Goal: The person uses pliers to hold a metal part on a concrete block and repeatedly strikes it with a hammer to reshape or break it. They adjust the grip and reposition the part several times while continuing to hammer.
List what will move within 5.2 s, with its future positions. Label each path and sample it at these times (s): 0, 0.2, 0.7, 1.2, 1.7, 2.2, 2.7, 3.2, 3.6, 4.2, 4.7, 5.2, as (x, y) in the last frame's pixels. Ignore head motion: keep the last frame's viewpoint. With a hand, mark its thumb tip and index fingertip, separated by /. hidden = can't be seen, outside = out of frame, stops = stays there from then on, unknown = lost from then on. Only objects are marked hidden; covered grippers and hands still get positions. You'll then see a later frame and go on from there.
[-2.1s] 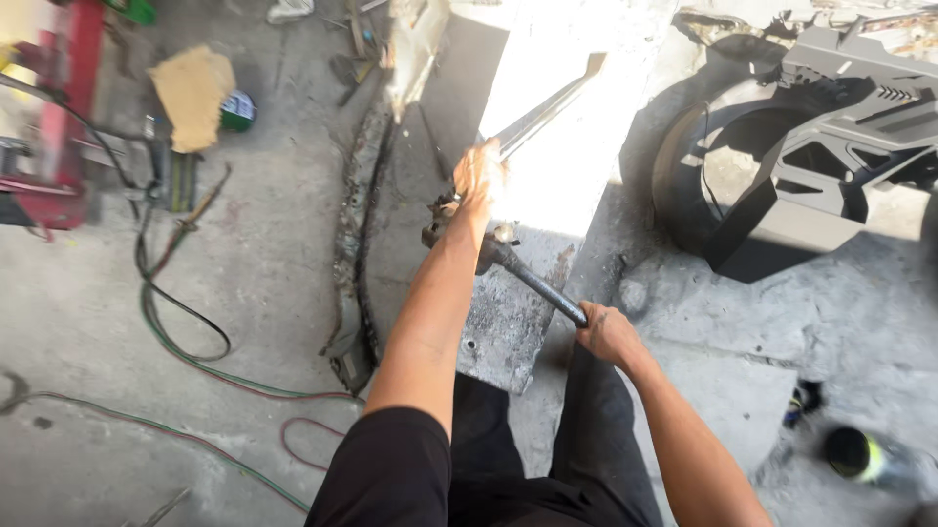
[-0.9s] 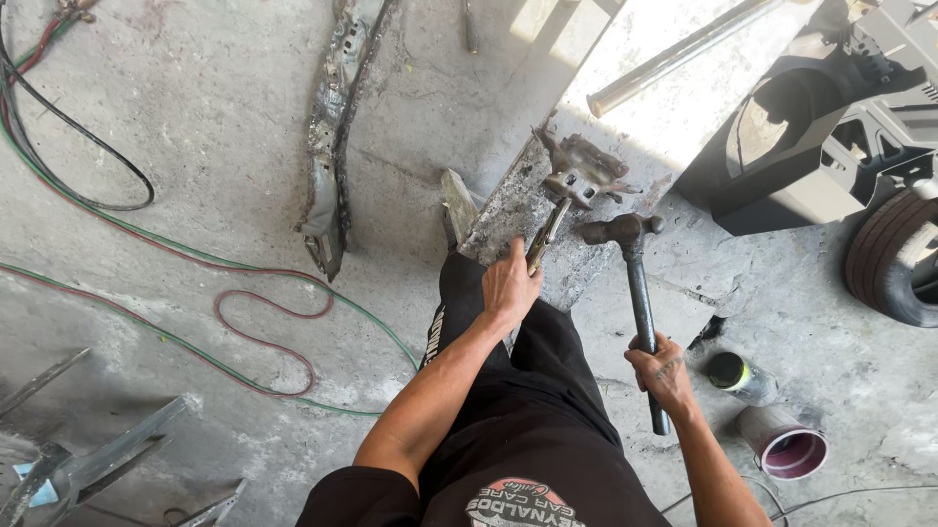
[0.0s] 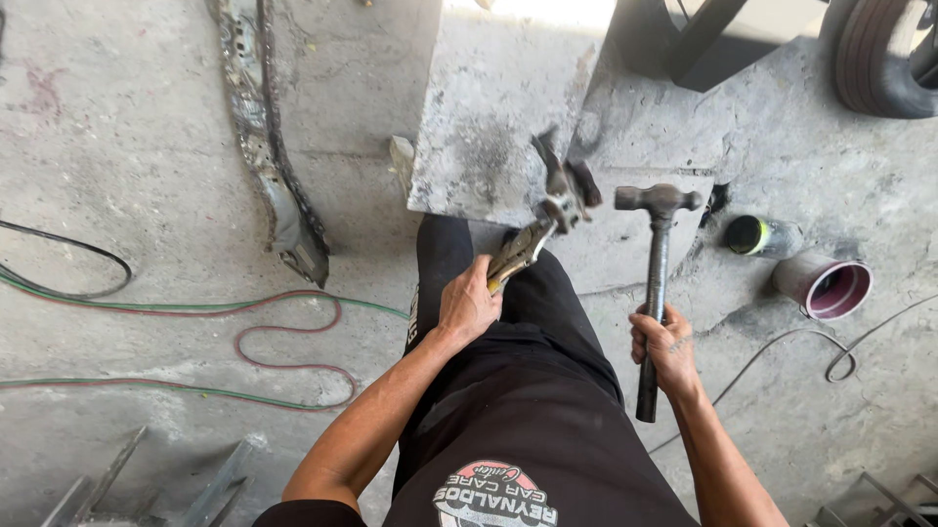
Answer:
ball-peen hammer: (658, 271) (715, 270) (631, 265) (558, 267) (554, 262) (632, 303) (646, 278) (560, 288) (602, 314) (598, 275) (604, 283) (619, 322)
locking pliers: (519, 255) (524, 281) (478, 267) (471, 256) (474, 257) (475, 253) (482, 244) (480, 245) (483, 249) (490, 254) (497, 254) (480, 254)
bent metal bracket: (566, 184) (568, 225) (523, 227) (518, 237) (519, 239) (527, 228) (531, 211) (527, 201) (526, 203) (525, 202) (534, 205) (532, 208)
left hand: (496, 289)/(488, 264) (497, 312)/(491, 291) (455, 290)/(456, 268) (447, 266)/(452, 249) (453, 266)/(456, 250) (445, 268)/(449, 248) (454, 265)/(454, 243) (452, 259)/(456, 242) (450, 273)/(451, 255) (461, 286)/(456, 264) stops
right hand: (634, 314)/(640, 315) (681, 317)/(683, 319) (609, 323)/(614, 318) (551, 320)/(553, 315) (557, 310)/(561, 306) (580, 326)/(587, 330) (602, 323)/(611, 325) (567, 340)/(570, 341) (589, 361)/(594, 363) (581, 323)/(587, 325) (588, 326)/(589, 324) (610, 359)/(609, 356)

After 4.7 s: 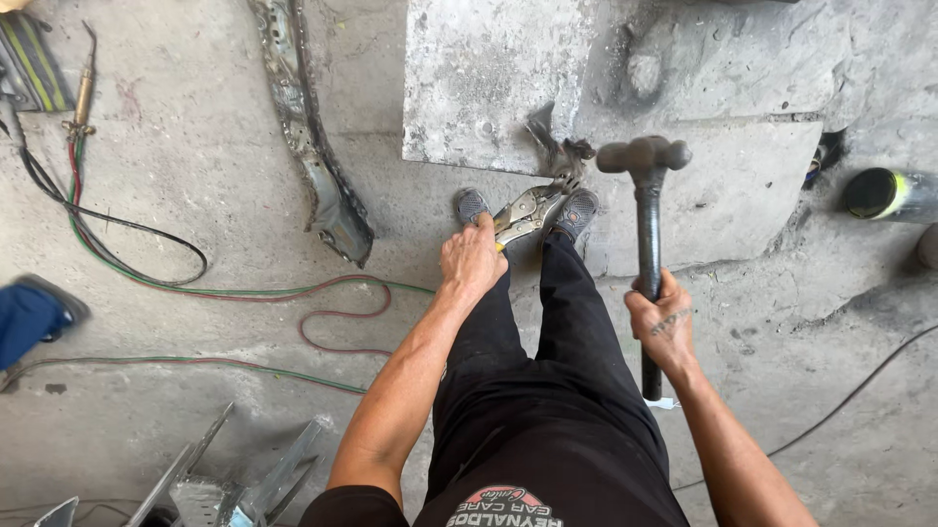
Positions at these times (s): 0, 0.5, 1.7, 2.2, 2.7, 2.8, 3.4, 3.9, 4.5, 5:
ball-peen hammer: (648, 234) (678, 288) (562, 66) (554, 81) stops
locking pliers: (523, 214) (504, 215) (427, 187) (378, 227) (440, 229) (443, 232) (426, 218) (409, 208) (411, 243) (417, 236)
bent metal bracket: (561, 149) (559, 155) (440, 88) (393, 113) (466, 126) (468, 127) (455, 118) (430, 134) (449, 211) (458, 217)
long steel chisel: hidden hidden outside outside outside outside outside (648, 113) (580, 95) (457, 146)
left hand: (492, 249)/(484, 228) (488, 255)/(481, 228) (450, 231)/(447, 214) (378, 250)/(399, 256) (441, 241)/(463, 239) (445, 243)/(462, 236) (431, 240)/(454, 232) (435, 244)/(413, 233) (422, 261)/(407, 248) (430, 248)/(412, 232)
right hand: (634, 292)/(637, 290) (669, 335)/(669, 332) (557, 132)/(584, 133) outside outside outside (640, 30)/outside (674, 177)/(678, 154) (594, 121)/(595, 121) (570, 156)/(582, 192)

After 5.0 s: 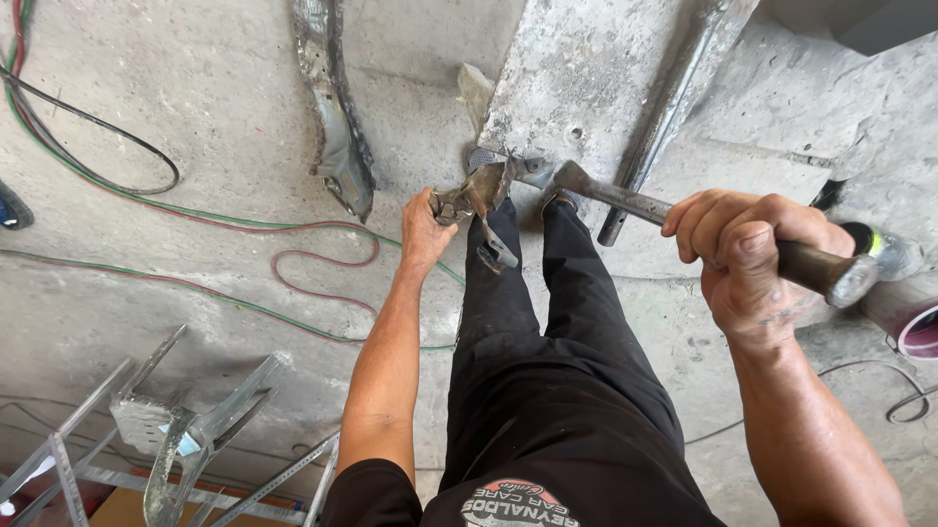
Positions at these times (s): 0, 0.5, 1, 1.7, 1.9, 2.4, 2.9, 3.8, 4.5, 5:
locking pliers: (446, 208) (445, 217) (442, 219) (462, 242) (471, 242) (467, 230) (475, 228) (478, 229) (480, 228) (489, 239)
bent metal bracket: (492, 198) (494, 209) (493, 209) (503, 220) (514, 220) (515, 204) (517, 206) (529, 211) (525, 212) (534, 218)
long steel chisel: (674, 217) (658, 185) (670, 168) (656, 154) (608, 148) (628, 129) (587, 121) (554, 128) (554, 120) (525, 112)
left hand: (456, 223)/(442, 203) (454, 225)/(437, 213) (449, 223)/(433, 217) (477, 252)/(463, 244) (487, 250)/(469, 241) (483, 238)/(469, 226) (490, 236)/(473, 229) (486, 229)/(469, 229) (491, 227)/(472, 229) (504, 246)/(487, 241)
right hand: (754, 235)/(723, 256) (710, 167)/(712, 223) (727, 155)/(727, 216) (769, 130)/(745, 183) (753, 129)/(737, 190) (777, 65)/(755, 136) (714, 31)/(724, 137) (682, 60)/(687, 146) (674, 46)/(676, 109) (646, 9)/(665, 85)

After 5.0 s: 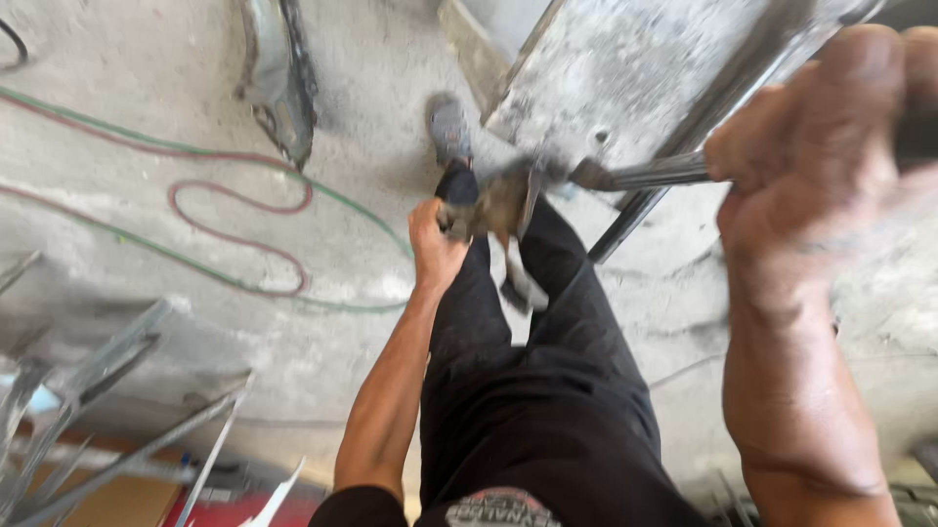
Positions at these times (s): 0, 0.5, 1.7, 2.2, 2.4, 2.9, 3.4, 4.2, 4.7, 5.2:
locking pliers: (457, 220) (473, 242) (452, 203) (454, 210) (464, 205) (455, 190) (402, 212) (109, 124) (111, 132) (113, 139)
bent metal bracket: (511, 205) (539, 232) (512, 194) (494, 183) (515, 174) (509, 140) (428, 108) outside (116, 104) (159, 188)
long steel chisel: (696, 168) (782, 215) (723, 155) (773, 168) (812, 190) outside (747, 40) (727, 54) stops
left hand: (472, 230)/(455, 222) (485, 242)/(465, 244) (463, 207)/(445, 204) (464, 219)/(456, 207) (469, 224)/(464, 207) (459, 217)/(454, 189) (433, 263)/(417, 226) (155, 160)/(144, 150) unknown
right hand: (886, 31)/(817, 137) outside/(932, 263) (863, 52)/(780, 138) outside/(868, 158) outside/(902, 163) (664, 148)/(704, 141) (650, 122)/(621, 104) outside outside outside

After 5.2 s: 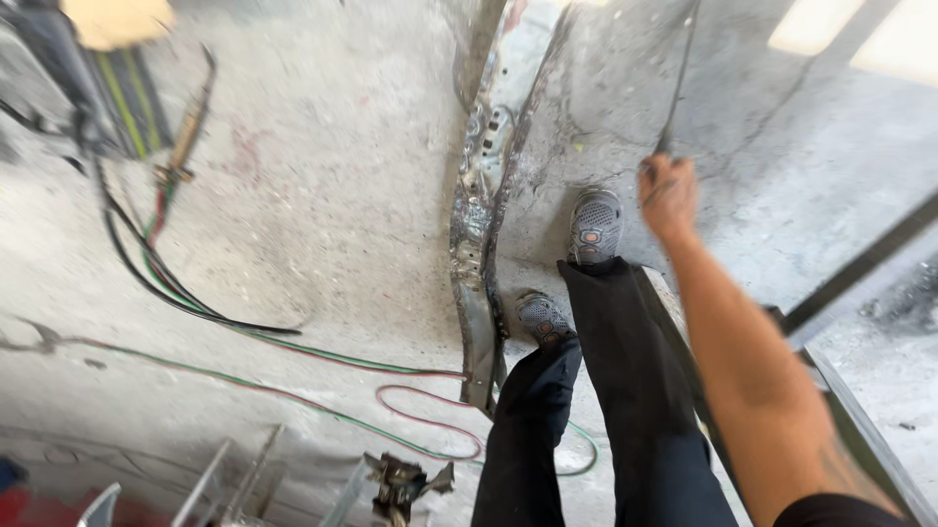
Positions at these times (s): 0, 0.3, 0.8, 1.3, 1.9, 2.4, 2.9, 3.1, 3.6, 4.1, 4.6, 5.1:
locking pliers: (387, 482) (385, 478) outside (644, 517) (657, 520) (639, 515) (646, 521) (649, 512) (650, 507) (650, 512) (661, 526) outside
bent metal bracket: (406, 483) (408, 411) (714, 515) (710, 511) outside (696, 521) (706, 526) (715, 522) (720, 519) (723, 523) outside outside
long black-handled screwdriver: (676, 102) (639, 363) outside outside outside outside outside outside outside outside outside outside
left hand: (436, 522)/(421, 510) (413, 509)/(392, 488) outside outside/(639, 515) (660, 521)/(656, 515) (638, 520)/(635, 513) (647, 524)/(640, 518) (643, 514)/(641, 512) (632, 511)/(631, 509) (635, 516)/(631, 516) (652, 526)/outside outside
right hand: (631, 159)/(641, 141) (641, 367)/(652, 314) outside outside outside outside outside outside outside outside outside outside

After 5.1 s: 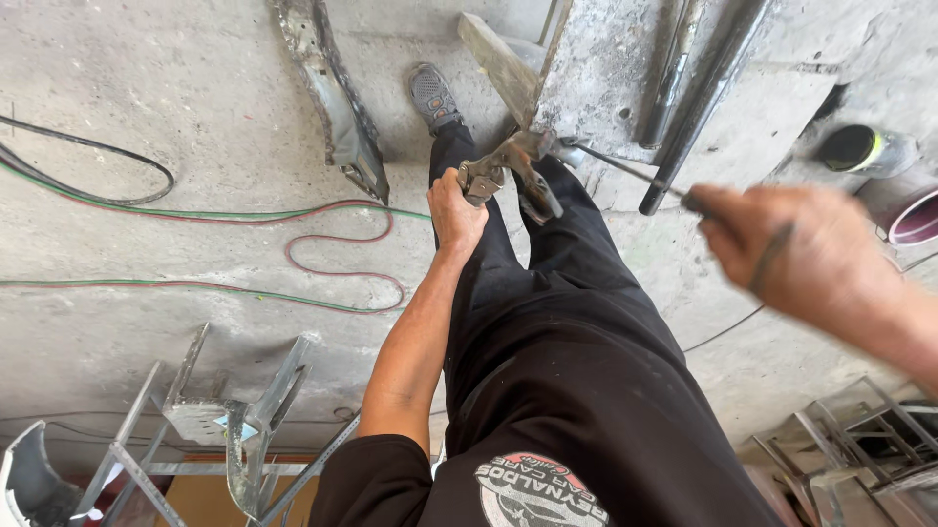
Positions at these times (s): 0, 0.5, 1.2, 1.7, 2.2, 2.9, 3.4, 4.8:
locking pliers: (478, 181) (485, 189) (475, 168) (502, 171) (402, 190) (475, 214) (506, 225) (522, 231)
bent metal bracket: (528, 164) (547, 175) (511, 141) (583, 157) (476, 169) (547, 165) (562, 164) (578, 157)
long black-handled screwdriver: (667, 189) (641, 226) (629, 114) (723, 201) (723, 181) (711, 202) (642, 221) (626, 210)
left hand: (478, 193)/(466, 183) (478, 190)/(467, 188) (477, 184)/(465, 167) (479, 190)/(475, 178) (395, 223)/(386, 203) (471, 252)/(465, 231) (509, 264)/(501, 251) (529, 268)/(527, 259)
right hand: (715, 223)/(707, 198) (664, 277)/(664, 240) (681, 85)/(682, 71) (762, 222)/(759, 203) (781, 211)/(770, 182) (747, 255)/(737, 219) (678, 278)/(670, 237) (640, 268)/(639, 228)

